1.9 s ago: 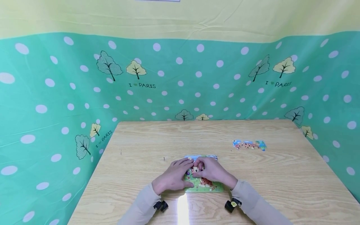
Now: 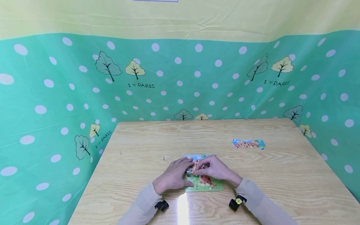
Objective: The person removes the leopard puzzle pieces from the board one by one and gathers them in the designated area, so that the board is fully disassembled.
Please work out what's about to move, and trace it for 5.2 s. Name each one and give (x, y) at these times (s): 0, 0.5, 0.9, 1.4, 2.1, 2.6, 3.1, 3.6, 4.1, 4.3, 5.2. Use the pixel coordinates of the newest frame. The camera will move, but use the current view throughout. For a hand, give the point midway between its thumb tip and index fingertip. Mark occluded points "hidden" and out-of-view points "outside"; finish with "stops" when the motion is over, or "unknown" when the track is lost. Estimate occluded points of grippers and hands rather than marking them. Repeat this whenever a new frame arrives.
puzzle piece with leopard cheek: (192, 171) (193, 169) (194, 169) (197, 168) (214, 159) (226, 157) (238, 155) stops
right hand: (193, 174) (193, 166) (195, 166) (199, 162) (215, 155) (227, 152) (239, 152) (241, 151) (241, 151) (238, 150) (214, 162)

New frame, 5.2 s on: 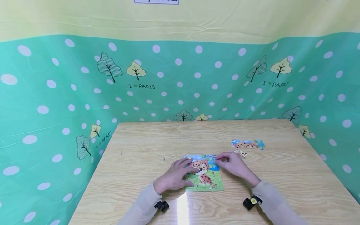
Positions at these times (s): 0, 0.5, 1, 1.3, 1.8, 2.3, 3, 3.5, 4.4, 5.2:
puzzle piece with leopard face: (203, 171) (203, 171) (203, 171) (203, 171) (203, 170) (204, 170) (209, 166) (217, 163) (237, 157) (251, 156)
right hand: (214, 162) (200, 171) (199, 173) (198, 173) (199, 173) (202, 167) (208, 158) (215, 155) (235, 149) (252, 148)

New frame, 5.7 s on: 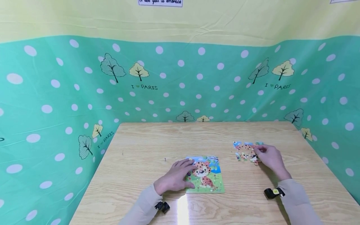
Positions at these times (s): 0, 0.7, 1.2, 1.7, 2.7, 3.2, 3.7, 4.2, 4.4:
right hand: (255, 151) (240, 151) (226, 158) (214, 167) (207, 175) (208, 174) (209, 171) (211, 169) (212, 168)

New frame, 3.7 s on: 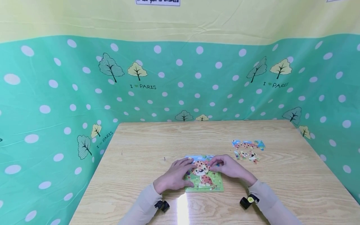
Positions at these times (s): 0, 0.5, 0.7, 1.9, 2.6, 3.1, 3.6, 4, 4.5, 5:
blue and green edge puzzle piece: (215, 169) (214, 171) (215, 171) (237, 155) (257, 153) (268, 156) (265, 157) stops
right hand: (208, 169) (210, 168) (211, 166) (233, 150) (254, 147) (266, 150) (265, 151) (264, 151) (259, 149) (241, 153)

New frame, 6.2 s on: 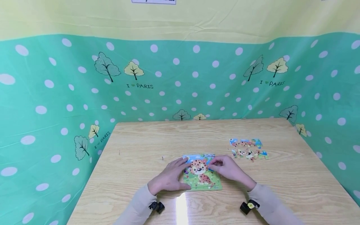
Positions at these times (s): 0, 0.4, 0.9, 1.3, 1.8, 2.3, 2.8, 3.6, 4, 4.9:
green grass corner puzzle piece: (191, 181) (191, 181) (191, 181) (191, 181) (191, 181) (191, 180) (191, 179) (193, 179) (197, 178) (214, 171)
right hand: (207, 169) (198, 175) (191, 181) (188, 182) (188, 182) (188, 182) (188, 180) (192, 173) (195, 170) (212, 162)

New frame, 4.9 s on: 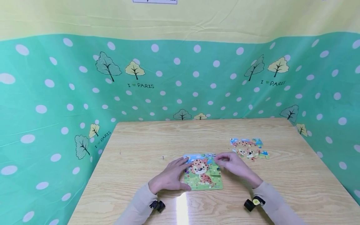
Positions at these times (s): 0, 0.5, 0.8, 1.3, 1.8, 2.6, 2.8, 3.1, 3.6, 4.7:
green grass corner puzzle piece: (215, 171) (226, 167) (232, 165) (244, 165) (243, 165) hidden hidden hidden (243, 166) (243, 166)
right hand: (213, 162) (224, 159) (231, 159) (241, 158) (241, 158) (228, 162) (223, 165) (216, 167) (205, 174) (197, 184)

